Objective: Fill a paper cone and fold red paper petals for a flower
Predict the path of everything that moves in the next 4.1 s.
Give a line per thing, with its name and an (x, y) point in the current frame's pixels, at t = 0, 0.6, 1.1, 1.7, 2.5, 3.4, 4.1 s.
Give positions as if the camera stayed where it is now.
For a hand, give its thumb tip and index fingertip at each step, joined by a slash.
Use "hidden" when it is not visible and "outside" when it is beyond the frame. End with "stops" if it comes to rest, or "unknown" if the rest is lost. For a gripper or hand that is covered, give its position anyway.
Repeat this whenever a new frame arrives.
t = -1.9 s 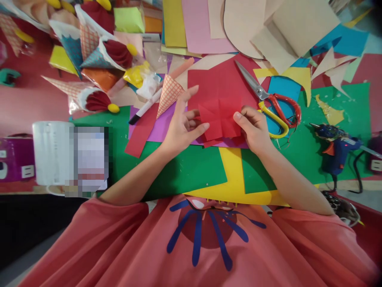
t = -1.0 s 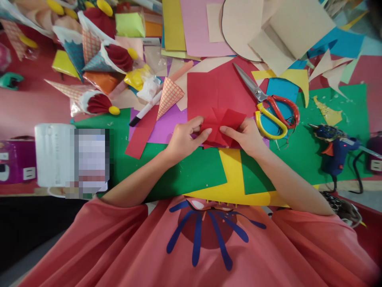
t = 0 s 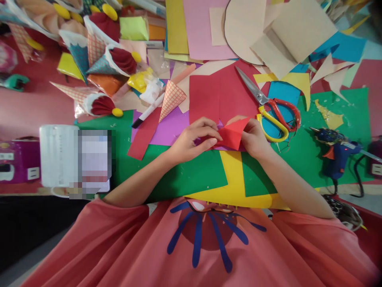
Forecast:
small folded red paper: (233, 132) (231, 133) (227, 130) (227, 133) stops
left hand: (218, 140)/(222, 141) (216, 140)/(224, 133) (217, 138)/(219, 128) (214, 140)/(222, 134) (219, 140)/(220, 130) stops
right hand: (229, 126)/(226, 130) (223, 129)/(225, 131) (227, 127)/(221, 126) (224, 130)/(224, 132) (225, 127)/(227, 130) (223, 132)/(223, 134) (220, 135)/(221, 137)

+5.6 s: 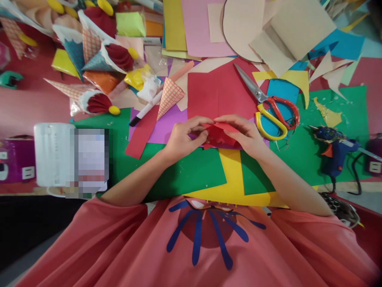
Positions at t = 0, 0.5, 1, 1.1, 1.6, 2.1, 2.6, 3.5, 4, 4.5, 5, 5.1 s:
left hand: (210, 132)/(213, 126) (209, 127)/(213, 126) (208, 131)/(214, 129) (209, 132)/(214, 127) (211, 131)/(210, 134) (212, 131)/(211, 136) (210, 131)/(211, 135) (216, 136)/(213, 141) (214, 127)/(213, 134) stops
right hand: (223, 131)/(214, 122) (230, 128)/(219, 121) (222, 127)/(220, 124) (220, 128)/(220, 128) (221, 130)/(220, 128) (222, 130)/(222, 130) (226, 127)/(225, 130) (218, 133)/(220, 138) (217, 133)/(227, 139) (224, 127)/(225, 132) (225, 125)/(219, 132) (225, 127)/(220, 132)

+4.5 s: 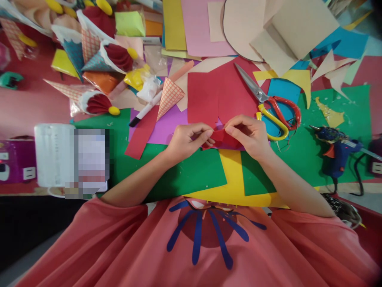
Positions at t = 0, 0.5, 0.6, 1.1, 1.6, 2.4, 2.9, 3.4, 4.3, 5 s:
small folded red paper: (220, 136) (222, 138) (222, 139) (222, 142) (218, 146) (219, 136) (219, 128) (221, 129) (218, 130) (219, 126)
left hand: (216, 131)/(212, 137) (214, 132)/(213, 135) (215, 133)/(214, 135) (217, 134)/(214, 137) (219, 136)/(215, 138) (216, 142)/(221, 130) (215, 138)/(218, 136) (219, 141)/(218, 123) (211, 130)/(217, 123) (206, 129)/(216, 121)
right hand: (224, 127)/(226, 132) (225, 126)/(220, 132) (225, 128)/(220, 132) (223, 131)/(222, 135) (220, 138)/(222, 137) (220, 139)/(219, 139) (219, 139)/(217, 141) (226, 127)/(221, 115) (223, 133)/(221, 119) (225, 132)/(231, 113)

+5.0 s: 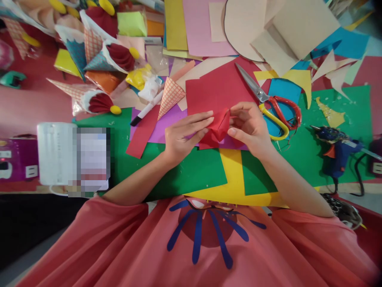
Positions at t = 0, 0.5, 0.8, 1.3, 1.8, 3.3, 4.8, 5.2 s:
small folded red paper: (220, 125) (220, 122) (221, 125) (218, 131) (220, 140) (218, 138) (215, 136) (215, 134)
left hand: (207, 129)/(217, 121) (206, 129)/(213, 120) (204, 127)/(215, 119) (209, 129)/(215, 123) (214, 134)/(215, 134) (215, 139)/(215, 139) (218, 138)/(211, 135) (217, 139)/(212, 129)
right hand: (225, 131)/(232, 113) (226, 132)/(232, 109) (227, 134)/(231, 120) (222, 135)/(223, 132) (221, 133)/(223, 133) (220, 140)/(216, 139) (227, 131)/(223, 131) (220, 136)/(219, 133)

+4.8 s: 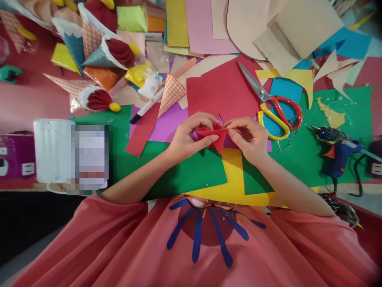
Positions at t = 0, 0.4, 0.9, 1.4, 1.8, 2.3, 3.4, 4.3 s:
left hand: (219, 137)/(212, 134) (217, 138)/(213, 128) (215, 132)/(212, 118) (213, 128)/(212, 124) (212, 127)/(211, 123) (219, 130)/(214, 132) (218, 131)/(213, 135) (220, 131)/(209, 138)
right hand: (228, 130)/(224, 130) (220, 135)/(220, 132) (222, 130)/(222, 128) (220, 129)/(222, 129) (221, 127)/(224, 128) (220, 128)/(221, 131) (215, 139)/(218, 137) (216, 132)/(226, 137)

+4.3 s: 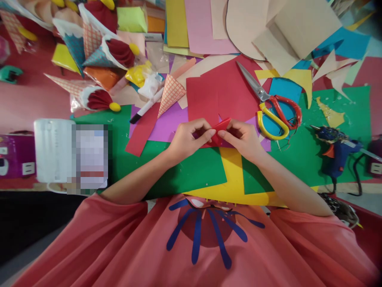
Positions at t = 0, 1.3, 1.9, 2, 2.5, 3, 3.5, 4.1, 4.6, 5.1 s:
small folded red paper: (218, 131) (214, 137) (214, 138) (214, 138) (216, 134) (216, 135) (219, 131) (217, 131) (218, 129) (219, 125)
left hand: (220, 131)/(209, 138) (215, 129)/(213, 135) (219, 129)/(215, 135) (218, 128)/(214, 135) (218, 127)/(214, 134) (219, 131)/(210, 134) (222, 133)/(209, 134) (223, 138)/(207, 140) (219, 128)/(209, 135) (216, 131)/(216, 128)
right hand: (215, 131)/(226, 137) (222, 129)/(226, 132) (221, 128)/(230, 127) (223, 126)/(228, 122) (221, 126)/(225, 131) (224, 122)/(227, 129) (219, 128)/(224, 131) (218, 133)/(224, 140) (217, 135)/(225, 136) (222, 127)/(223, 126)

